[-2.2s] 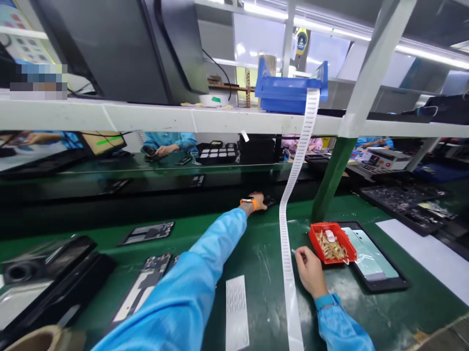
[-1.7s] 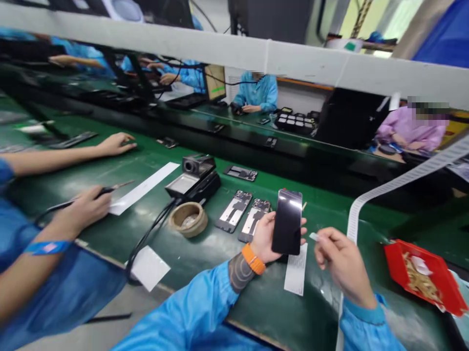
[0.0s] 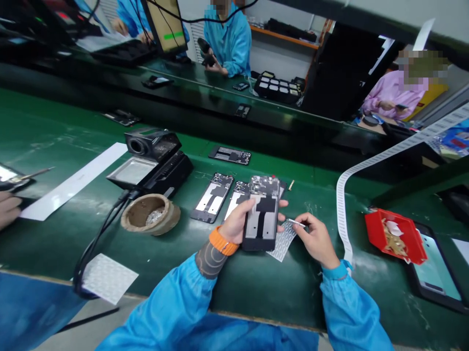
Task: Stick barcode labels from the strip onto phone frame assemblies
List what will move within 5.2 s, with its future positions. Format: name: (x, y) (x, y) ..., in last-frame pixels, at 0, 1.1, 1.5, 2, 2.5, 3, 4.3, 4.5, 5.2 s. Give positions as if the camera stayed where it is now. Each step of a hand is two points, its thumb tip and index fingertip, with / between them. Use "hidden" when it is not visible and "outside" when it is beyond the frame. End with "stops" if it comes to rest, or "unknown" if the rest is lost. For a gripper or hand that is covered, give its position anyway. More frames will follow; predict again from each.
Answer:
black phone frame assembly: (262, 214) (275, 230) (274, 231) (270, 224) (262, 229) (270, 235) (266, 231) (268, 229) (291, 233)
left hand: (258, 199)/(283, 202) (286, 219)/(289, 226) (288, 219)/(289, 229) (271, 201)/(290, 213) (276, 206)/(274, 197) (282, 212)/(281, 205) (287, 217)/(276, 203) (285, 217)/(274, 202) (285, 205)/(295, 214)
right hand: (293, 224)/(294, 226) (298, 223)/(293, 223) (297, 224)/(293, 226) (287, 228)/(288, 231) (280, 231)/(284, 235) (288, 227)/(290, 231) (285, 228)/(289, 233) (285, 227)/(292, 220) (285, 244)/(287, 249)

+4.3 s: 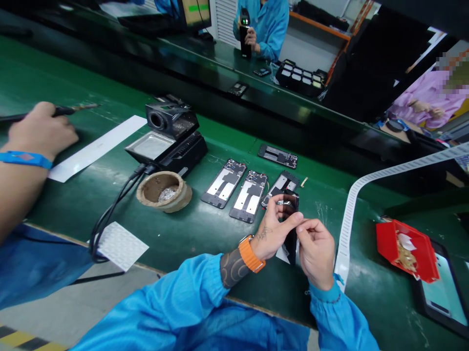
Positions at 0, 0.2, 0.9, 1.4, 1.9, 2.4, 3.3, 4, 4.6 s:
black phone frame assembly: (290, 226) (288, 223) (291, 218) (280, 170) (271, 131) (264, 98) stops
black phone frame assembly: (278, 156) (278, 156) (278, 156) (278, 156) (278, 156) (278, 156) (278, 156) (278, 156) (312, 169)
small black-handled blade tool: hidden hidden hidden hidden hidden hidden (354, 266) (364, 275) (368, 269)
left hand: (302, 214)/(290, 198) (300, 213)/(288, 196) (305, 202)/(310, 212) unknown
right hand: (297, 225)/(300, 230) (297, 223)/(305, 218) (296, 240)/(297, 246) (351, 219)/(347, 218) (373, 220)/(365, 218) (393, 283)/(386, 271) (348, 260)/(346, 250) (358, 267)/(352, 262) (363, 261)/(356, 257)

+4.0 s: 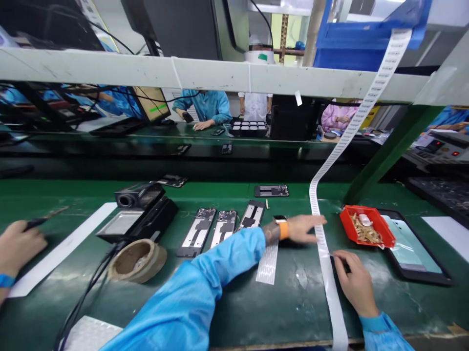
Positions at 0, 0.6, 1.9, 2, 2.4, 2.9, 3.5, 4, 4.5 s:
black phone frame assembly: (272, 191) (282, 187) (229, 219) (229, 220) (219, 222) (217, 222) (232, 234) (233, 237) (233, 240)
small black-handled blade tool: (343, 263) (344, 256) hidden hidden (280, 235) stops
small barcode label: (331, 254) (331, 247) (243, 253) (242, 253) hidden hidden hidden hidden hidden
left hand: (314, 233)/(319, 217) (290, 192)/(286, 176) (232, 216)/(254, 215) (231, 217)/(253, 215) (225, 207)/(233, 215) (220, 212)/(248, 211) (247, 229)/(263, 234) (250, 222)/(264, 238) (249, 221)/(267, 236)
right hand: (335, 257)/(331, 256) (336, 250)/(333, 249) (242, 250)/(247, 256) (241, 250)/(250, 254) (274, 233)/(276, 230) (270, 232)/(273, 235) (271, 230)/(270, 231) stops

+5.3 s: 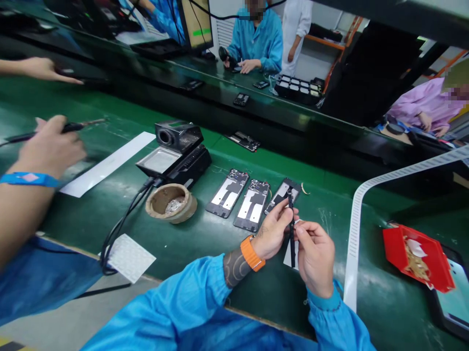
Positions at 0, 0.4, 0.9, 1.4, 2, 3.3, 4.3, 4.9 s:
black phone frame assembly: (292, 229) (292, 231) (294, 230) (290, 228) (289, 218) (282, 115) (268, 110) (268, 110)
left hand: (293, 209)/(294, 201) (297, 213)/(292, 200) (298, 214)/(292, 201) (297, 217)/(287, 199) (297, 227)/(291, 199) (331, 131)/(329, 126) (354, 290)/(360, 257) (354, 279)/(360, 253)
right hand: (298, 227)/(299, 229) (298, 227)/(300, 228) (298, 227)/(299, 229) (296, 225)/(298, 227) (297, 237)/(299, 243) (324, 212)/(321, 212) (359, 273)/(352, 267) (359, 269)/(354, 263)

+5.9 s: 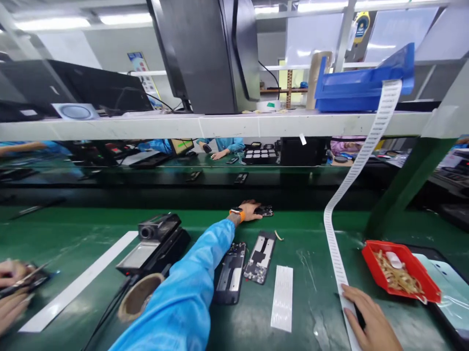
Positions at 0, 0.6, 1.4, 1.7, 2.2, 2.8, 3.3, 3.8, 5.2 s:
black phone frame assembly: (262, 211) (265, 238) (273, 257) (270, 260) (279, 278) (288, 292) (285, 289) (282, 292) (280, 289)
small black-handled blade tool: (359, 316) hidden hidden hidden hidden hidden hidden (256, 269) (282, 283)
small barcode label: (343, 289) (324, 274) (257, 300) (258, 301) hidden hidden hidden hidden hidden
left hand: (263, 219)/(261, 206) (242, 227)/(266, 228) (245, 250)/(270, 249) (242, 252)/(267, 250) (265, 258)/(266, 256) (275, 299)/(279, 274) (271, 274)/(279, 268) (272, 265)/(280, 273) (252, 254)/(279, 264)
right hand: (347, 312)/(341, 297) (324, 280)/(325, 282) (255, 294)/(261, 307) (257, 297)/(266, 309) (269, 280)/(273, 264) (279, 270)/(285, 286) (278, 279)/(287, 255) (289, 271)/(291, 267) (277, 283)/(272, 274)

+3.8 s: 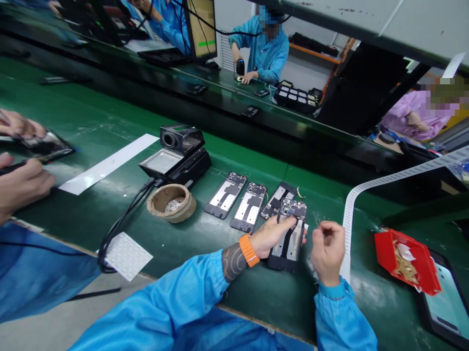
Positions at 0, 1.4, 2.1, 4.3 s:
small black-handled blade tool: (279, 214) (302, 234) (304, 226) (300, 241)
left hand: (300, 218)/(302, 226) (278, 200)/(303, 218) (291, 209)/(309, 225) unknown
right hand: (313, 229)/(315, 226) (296, 232)/(292, 224) (301, 229)/(298, 231) (294, 233)/(290, 234)

